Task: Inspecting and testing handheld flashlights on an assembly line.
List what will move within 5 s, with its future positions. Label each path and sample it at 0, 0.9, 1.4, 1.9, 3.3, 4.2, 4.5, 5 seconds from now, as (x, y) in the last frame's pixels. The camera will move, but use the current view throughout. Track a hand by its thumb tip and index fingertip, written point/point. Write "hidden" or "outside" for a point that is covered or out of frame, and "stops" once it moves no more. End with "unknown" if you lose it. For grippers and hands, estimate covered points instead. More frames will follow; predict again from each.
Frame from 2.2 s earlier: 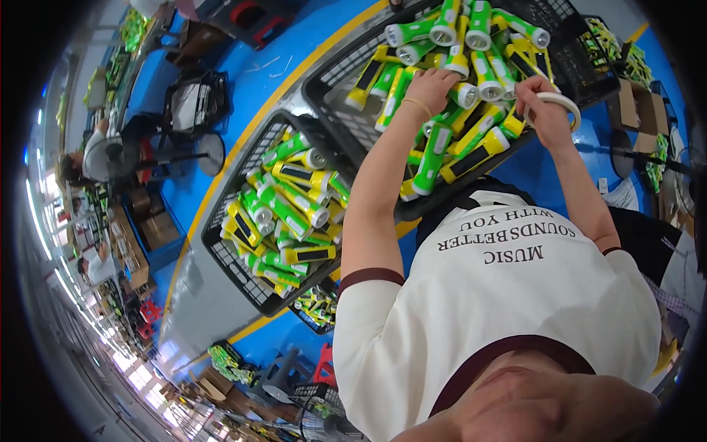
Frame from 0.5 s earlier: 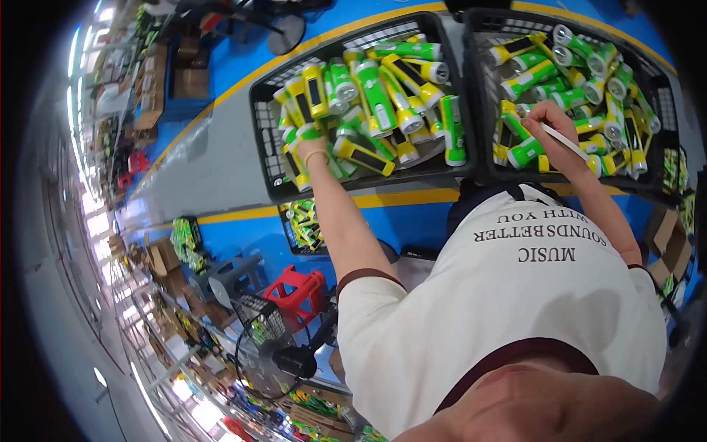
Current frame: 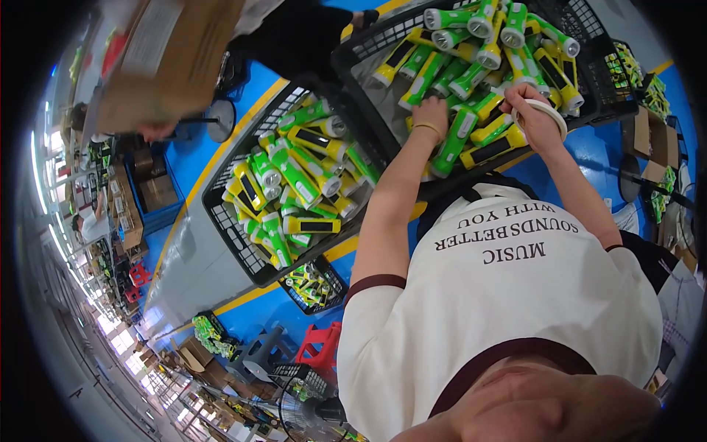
white tape roll: (541, 119) (486, 115) (446, 121) (369, 159) (550, 110) (383, 130) (369, 166) (392, 153)
green and yellow flashlight: (423, 124) (426, 139) (386, 154) (343, 195) hidden hidden hidden hidden
green and yellow flashlight: hidden hidden hidden hidden (422, 128) (337, 200) (338, 211) (350, 198)
left hand: (442, 121)/(439, 104) (398, 122)/(422, 108) (376, 145)/(378, 125) (328, 178)/(337, 174) (412, 143)/(401, 131) (313, 204)/(328, 172) (355, 197)/(321, 183) (340, 193)/(336, 171)
right hand: (510, 93)/(507, 96) (443, 100)/(444, 110) (392, 140)/(403, 141) (336, 181)/(344, 176) (521, 93)/(523, 96) (352, 148)/(354, 146) (339, 196)/(345, 192) (349, 196)/(363, 182)

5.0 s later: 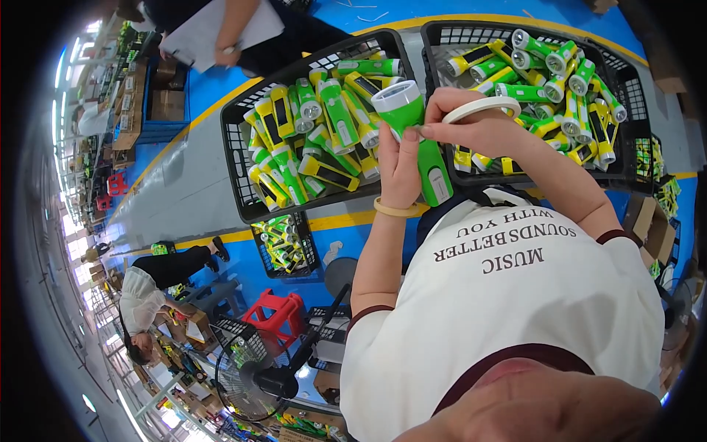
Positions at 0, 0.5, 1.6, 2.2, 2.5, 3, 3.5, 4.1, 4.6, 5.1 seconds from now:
white tape roll: (482, 110) (511, 115) (557, 137) (592, 145) (576, 124) (527, 116) (482, 113) (519, 117) (589, 134) (549, 130)
green and yellow flashlight: (414, 141) (442, 144) hidden hidden hidden hidden hidden hidden hidden hidden
green and yellow flashlight: hidden hidden (464, 134) (494, 111) (504, 119) (467, 128) (408, 135) (330, 172) hidden hidden
green and yellow flashlight: hidden hidden hidden hidden hidden hidden hidden hidden (487, 145) (495, 95)
left hand: (410, 131)/(409, 112) (442, 131)/(438, 112) (396, 115)/(398, 110) (497, 133)/(499, 114) (485, 98)/(512, 94) (463, 115)/(469, 103) (411, 123)/(409, 112) (327, 157)/(307, 160) (491, 171)/(481, 153) (486, 119)/(480, 104)
right hand: (426, 133)/(438, 128) (454, 122)/(467, 122) (532, 105)/(532, 113) (577, 112)/(573, 115) (540, 111)/(537, 115) (478, 113)/(481, 121) (429, 116)/(442, 119) (480, 104)/(484, 108) (566, 105)/(565, 110) (509, 121)/(509, 127)

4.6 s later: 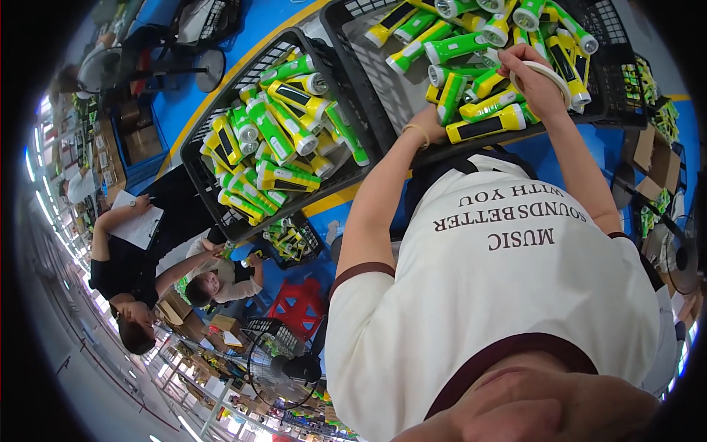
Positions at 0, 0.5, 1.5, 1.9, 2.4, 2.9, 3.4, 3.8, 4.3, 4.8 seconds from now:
white tape roll: (542, 85) (475, 99) (444, 93) (554, 84) (562, 85) (424, 107) (411, 132) (427, 134) (504, 89) (570, 96)
green and yellow flashlight: (435, 110) (392, 80) (263, 183) (260, 189) stops
green and yellow flashlight: hidden hidden hidden (484, 107) (429, 87) (354, 139) (339, 149) (350, 153) (273, 170) (275, 169)
green and yellow flashlight: (486, 126) (486, 126) (486, 126) (486, 126) (486, 126) (486, 126) (486, 126) (486, 126) (486, 126) (476, 110)
left hand: (447, 136)/(433, 117) (391, 109)/(391, 87) (274, 176)/(271, 185) (465, 115)/(458, 96) (438, 111)/(427, 87) (389, 147)/(358, 111) (358, 150)/(338, 128) (382, 154)/(357, 137) (276, 152)/(262, 162) (475, 120)/(471, 101)
right hand: (504, 55)/(505, 60) (417, 105)/(424, 109) (394, 97)/(402, 96) (522, 53)/(520, 56) (541, 60)/(533, 56) (374, 128)/(381, 127) (358, 157)/(372, 131) (384, 155)/(386, 148) (458, 79)/(463, 80) (544, 64)/(537, 66)

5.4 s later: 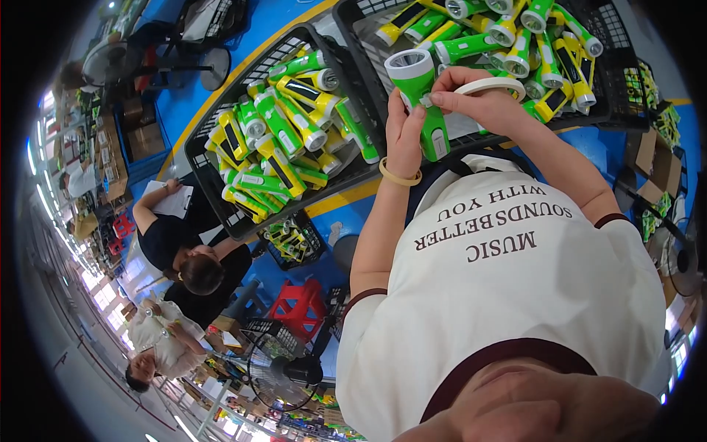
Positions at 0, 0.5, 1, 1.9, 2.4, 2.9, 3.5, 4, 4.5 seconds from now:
white tape roll: (489, 92) (468, 97) (467, 92) (549, 91) (563, 99) (498, 87) (458, 101) (454, 95) (567, 93)
green and yellow flashlight: (420, 104) (396, 106) (402, 114) (360, 129) (345, 135) stops
green and yellow flashlight: (461, 100) (461, 100) (461, 100) (461, 100) (454, 112) (424, 107) (390, 119) (392, 122) (301, 69)
left hand: (424, 109)/(413, 80) (386, 102)/(384, 81) (381, 104)/(397, 88) (379, 102)/(357, 94) (445, 120)/(444, 109) (431, 110)/(418, 79) (387, 107)/(382, 86) (358, 101)/(383, 99) (374, 39)/(357, 34)
right hand: (436, 99)/(437, 101) (410, 104)/(418, 102) (411, 91)/(431, 80) (517, 62)/(517, 69) (536, 67)/(533, 71) (450, 96)/(451, 97) (400, 111)/(415, 104) (410, 89)/(419, 88) (535, 65)/(535, 69)

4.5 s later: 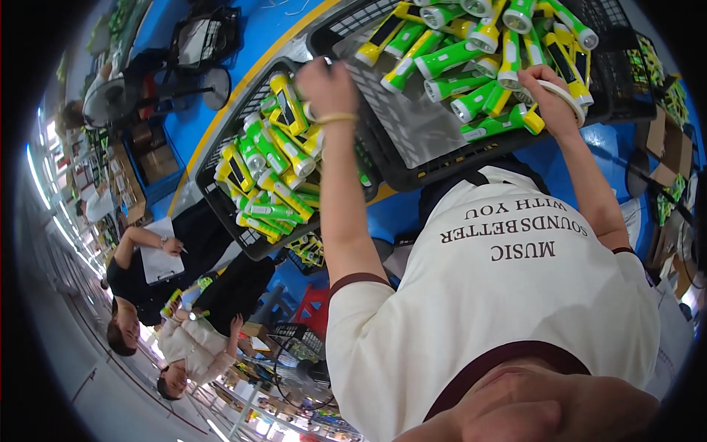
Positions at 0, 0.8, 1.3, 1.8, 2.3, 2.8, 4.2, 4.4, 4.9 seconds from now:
white tape roll: (557, 103) (489, 112) (464, 126) (457, 128) (448, 143) (426, 124) (493, 106) (453, 114) (445, 115)
green and yellow flashlight: hidden (402, 98) (365, 123) (353, 132) (357, 144) (351, 152) (270, 126) stops
green and yellow flashlight: (411, 61) (411, 61) (411, 61) (411, 61) (411, 61) (411, 61) (385, 95) (370, 110) (359, 127)
left hand: (350, 68)/(333, 65) (381, 93)/(407, 83) (348, 116)/(375, 101) (354, 123)/(365, 112) (374, 161)/(362, 125) (370, 154)/(376, 142) (368, 89)/(385, 84) (346, 114)/(368, 94) (374, 143)/(357, 104)
right hand: (519, 75)/(520, 79) (449, 93)/(448, 102) (420, 103)/(420, 110) (411, 109)/(412, 116) (390, 160)/(403, 154) (384, 153)/(392, 144) (442, 95)/(448, 101) (402, 122)/(410, 124) (388, 131)/(409, 127)

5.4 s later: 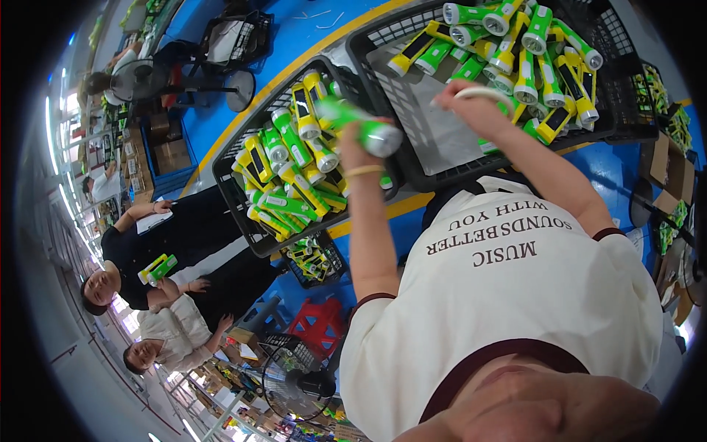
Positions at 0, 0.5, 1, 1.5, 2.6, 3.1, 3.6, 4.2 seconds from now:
white tape roll: (484, 99) (550, 116) (549, 113) (503, 118) (464, 110) (538, 101) (574, 129) (511, 112)
green and yellow flashlight: (359, 125) (314, 124) stops
green and yellow flashlight: (412, 50) (411, 46) (416, 80) (392, 111) (385, 133) (273, 139) hidden hidden
green and yellow flashlight: (434, 55) (434, 55) (434, 55) (434, 55) (434, 55) (434, 55) (439, 68) (397, 109)
left hand: (359, 121)/(364, 116) (401, 64)/(398, 54) (386, 68)/(411, 67) (379, 109)/(395, 92) (407, 136)/(394, 117) (286, 143)/(268, 148) (446, 69)/(435, 72) (380, 110)/(405, 113)
right hand: (437, 101)/(444, 105) (516, 105)/(518, 108) (518, 97)/(517, 100) (463, 107)/(467, 112) (408, 124)/(430, 128) (499, 81)/(504, 91) (546, 104)/(548, 112) (475, 94)/(473, 104)

